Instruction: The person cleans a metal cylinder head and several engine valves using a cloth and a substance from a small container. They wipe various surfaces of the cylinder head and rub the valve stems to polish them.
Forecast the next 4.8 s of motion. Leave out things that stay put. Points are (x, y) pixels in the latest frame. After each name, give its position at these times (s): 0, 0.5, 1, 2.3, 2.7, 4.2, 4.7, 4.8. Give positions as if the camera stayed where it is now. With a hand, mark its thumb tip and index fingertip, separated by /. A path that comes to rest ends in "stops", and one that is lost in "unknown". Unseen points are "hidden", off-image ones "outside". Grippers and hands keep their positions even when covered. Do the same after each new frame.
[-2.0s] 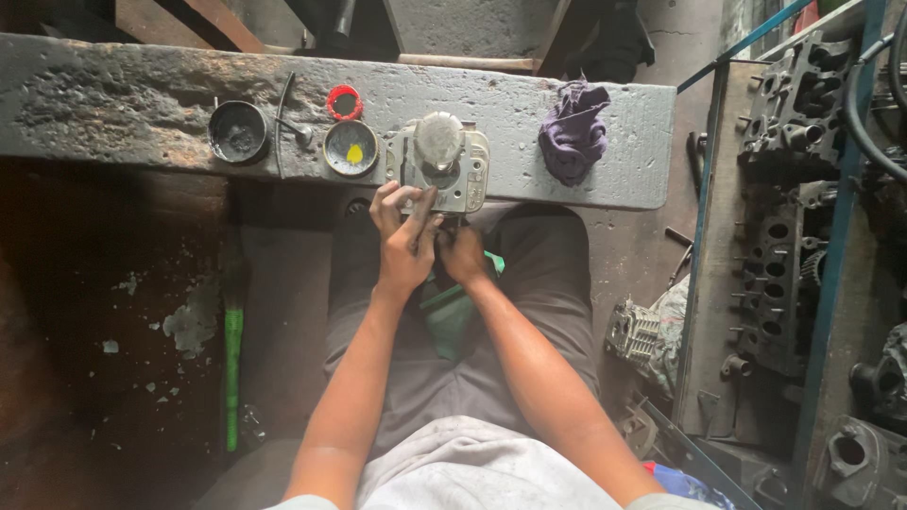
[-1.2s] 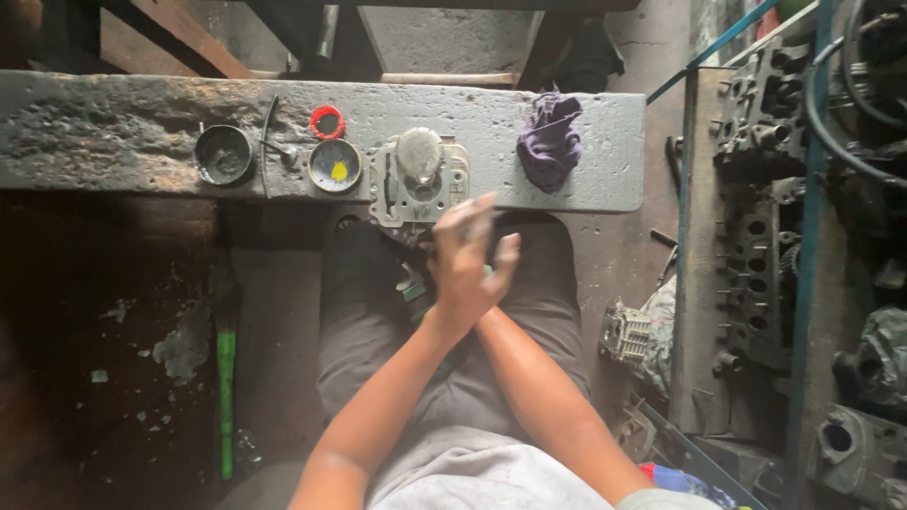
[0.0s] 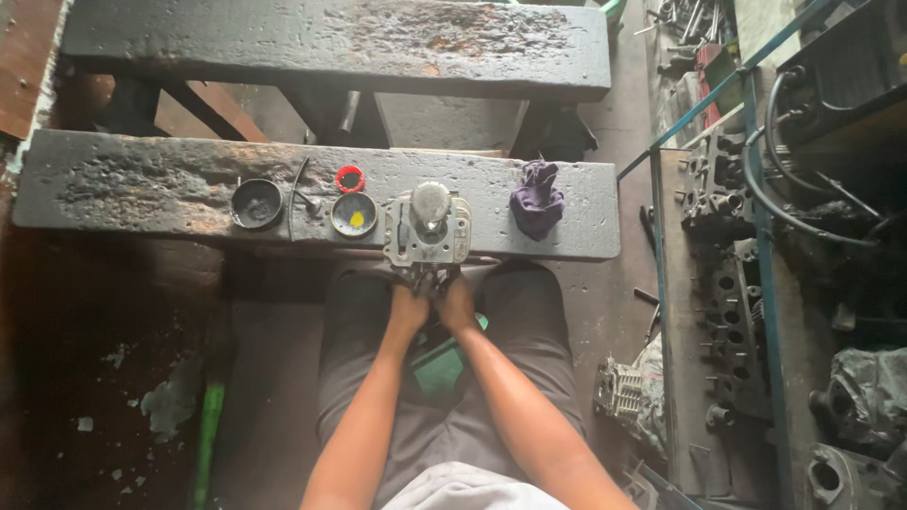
left hand: (429, 278)/(427, 267) (435, 276)/(426, 264) (435, 278)/(429, 270) (426, 277)/(427, 285) (430, 275)/(430, 274) stops
right hand: (430, 292)/(438, 271) (431, 293)/(455, 271) (441, 297)/(452, 272) (425, 289)/(424, 286) (428, 291)/(427, 288) (445, 259)/(444, 258) (444, 259)/(442, 259) (433, 284)/(431, 283)

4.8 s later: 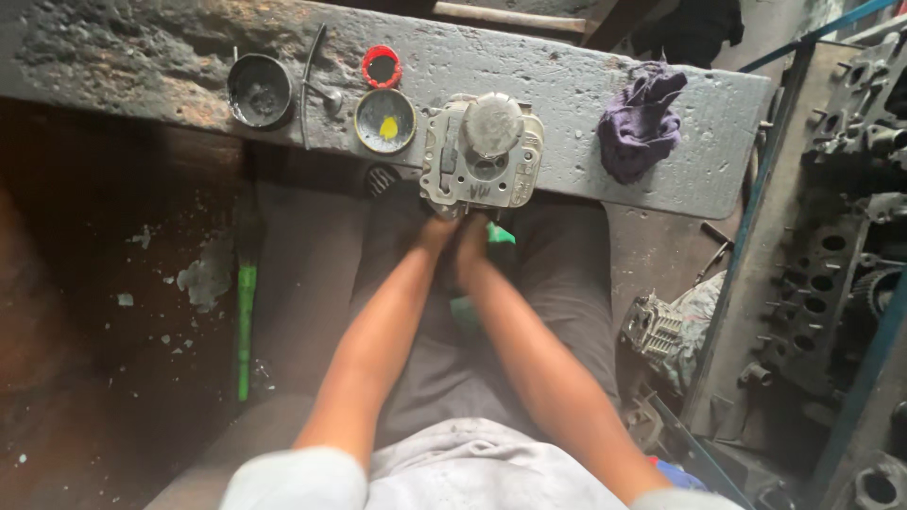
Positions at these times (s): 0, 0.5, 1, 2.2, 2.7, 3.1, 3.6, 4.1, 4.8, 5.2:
left hand: (463, 205)/(474, 199) (469, 201)/(473, 199) (475, 202)/(477, 203) (473, 214)/(478, 202) (470, 205)/(475, 202) (476, 250)/(484, 230) (369, 169)/(349, 136) (375, 167)/(364, 140) (383, 175)/(353, 135) (486, 248)/(478, 200)
right hand: (471, 206)/(469, 202) (471, 220)/(469, 215) (479, 211)/(477, 206) (495, 190)/(491, 187) (496, 186)/(489, 185) (509, 149)/(507, 144) (519, 240)/(509, 232) (503, 216)/(502, 209) (481, 225)/(486, 213) (473, 226)/(477, 212)

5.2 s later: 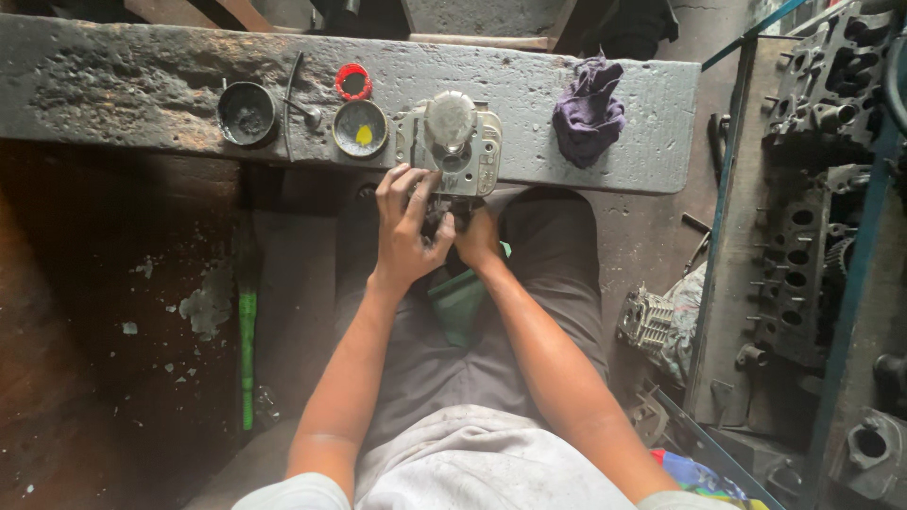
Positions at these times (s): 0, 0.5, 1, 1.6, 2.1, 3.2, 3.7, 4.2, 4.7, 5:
left hand: (449, 218)/(435, 174) (457, 217)/(442, 172) (465, 214)/(420, 155) (459, 225)/(443, 174) (468, 216)/(424, 152) (584, 172)/(559, 143) (452, 208)/(448, 194) stops

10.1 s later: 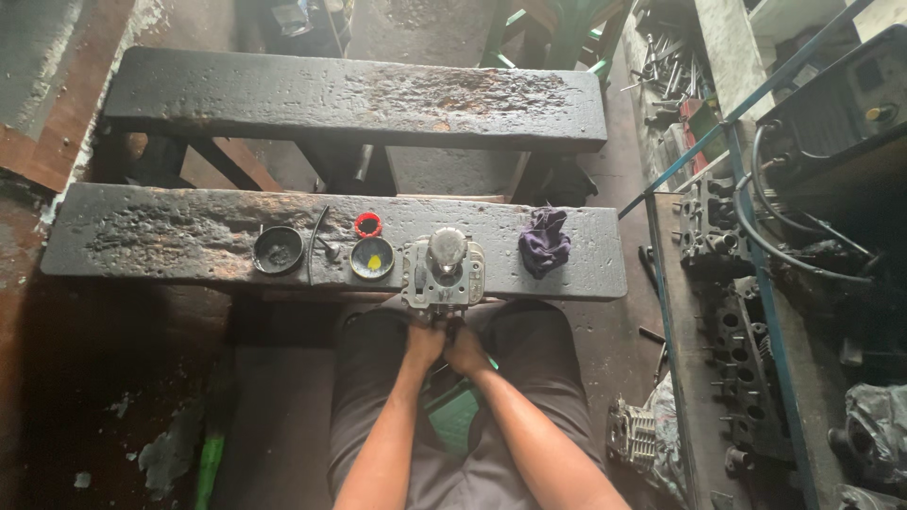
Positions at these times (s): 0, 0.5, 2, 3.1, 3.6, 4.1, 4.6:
left hand: (449, 315)/(442, 305) (447, 316)/(442, 305) (448, 319)/(440, 306) (423, 312)/(416, 296) (420, 306)/(412, 299) (422, 308)/(415, 303) (428, 332)/(438, 325)
right hand: (443, 338)/(441, 322) (446, 332)/(450, 320) (444, 332)/(450, 326) (445, 333)/(444, 324) (445, 335)/(445, 328) (446, 340)/(447, 329) (451, 318)/(453, 311)

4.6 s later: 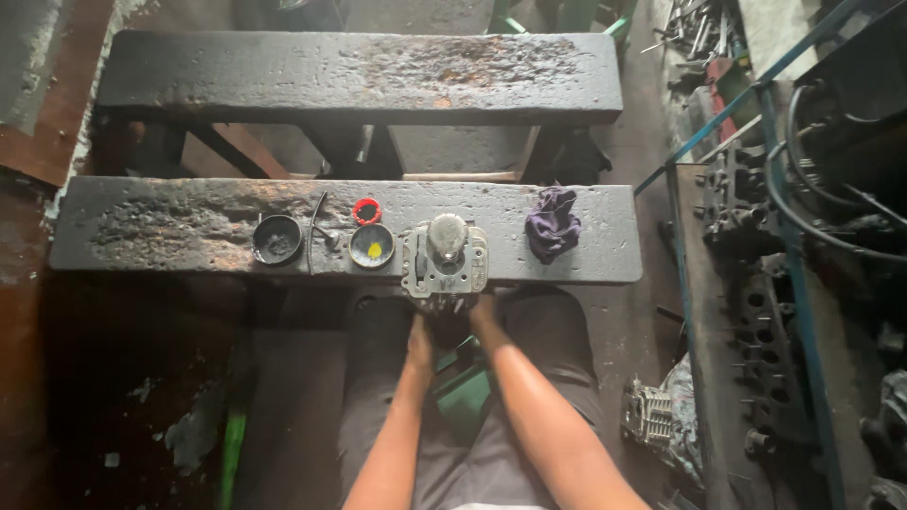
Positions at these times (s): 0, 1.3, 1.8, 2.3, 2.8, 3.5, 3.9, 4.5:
thin dark rubber hose: hidden (442, 331) (437, 339) (443, 353) hidden hidden hidden hidden
left hand: (428, 314)/(438, 305) (431, 319)/(458, 328) (433, 337)/(432, 334) (429, 331)/(432, 348) (464, 309)/(442, 270) (448, 301)/(450, 277) (445, 296)/(448, 272) (389, 321)/(389, 313)
right hand: (452, 298)/(454, 290) (455, 270)/(446, 271) (445, 294)/(434, 300) (444, 311)/(437, 310) (444, 308)/(440, 301) (445, 300)/(439, 287) (438, 315)/(435, 300) (457, 277)/(448, 280)

